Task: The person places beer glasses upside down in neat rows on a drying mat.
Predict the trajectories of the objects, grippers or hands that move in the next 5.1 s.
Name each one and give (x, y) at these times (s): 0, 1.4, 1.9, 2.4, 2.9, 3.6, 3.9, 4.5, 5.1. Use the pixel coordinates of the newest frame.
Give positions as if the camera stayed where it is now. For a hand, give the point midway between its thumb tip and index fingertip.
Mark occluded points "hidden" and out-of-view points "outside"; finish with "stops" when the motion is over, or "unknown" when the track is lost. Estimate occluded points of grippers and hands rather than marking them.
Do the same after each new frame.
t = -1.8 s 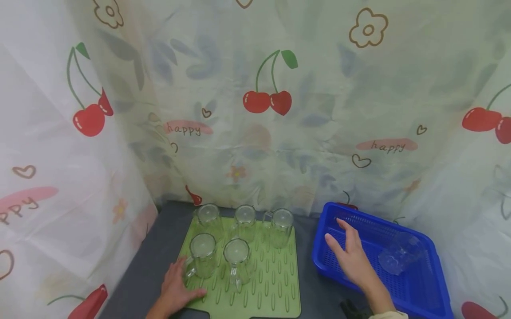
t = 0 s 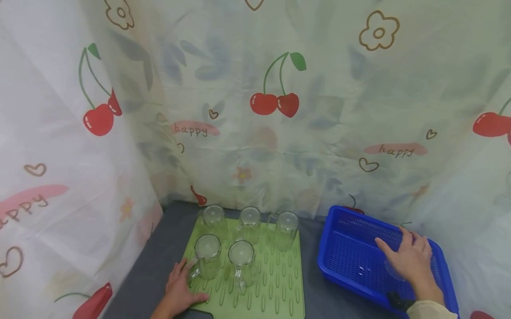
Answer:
clear glass beer mug: (408, 260) (407, 263) (406, 264) (402, 265) (394, 261) (379, 243) (371, 241) (354, 239) (341, 241)
right hand: (386, 229) (395, 241) (397, 243) (393, 245) (390, 240) (381, 229) (373, 227) (361, 225) (353, 228)

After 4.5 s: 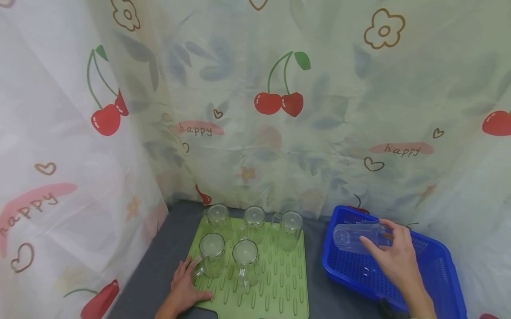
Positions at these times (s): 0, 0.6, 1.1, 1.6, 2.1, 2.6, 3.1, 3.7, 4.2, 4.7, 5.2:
clear glass beer mug: (359, 238) (345, 240) (335, 238) (331, 241) (323, 237) (312, 241) (304, 245) (299, 251) (294, 257) (287, 262) (284, 267)
left hand: (208, 270) (208, 270) (208, 269) (208, 270) (208, 270) (208, 270) (201, 264) (204, 239) (228, 234) (262, 246) (285, 262)
right hand: (366, 225) (357, 228) (351, 229) (344, 230) (339, 230) (330, 231) (324, 233) (323, 236) (317, 239) (309, 243) (305, 245)

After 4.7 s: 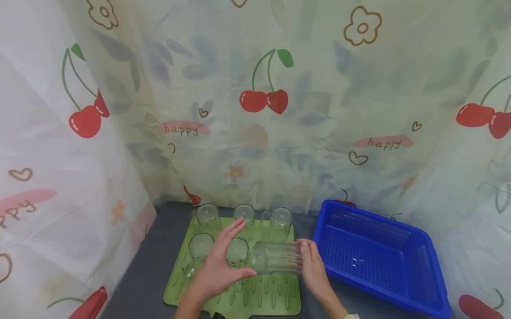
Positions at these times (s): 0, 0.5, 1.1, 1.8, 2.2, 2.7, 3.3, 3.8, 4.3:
left hand: (251, 243) (275, 258) (279, 258) (281, 254) (287, 254) (290, 253) stops
right hand: (299, 238) (294, 240) (293, 242) (287, 249) (290, 248) (295, 246) (305, 242) (306, 242) (305, 233)

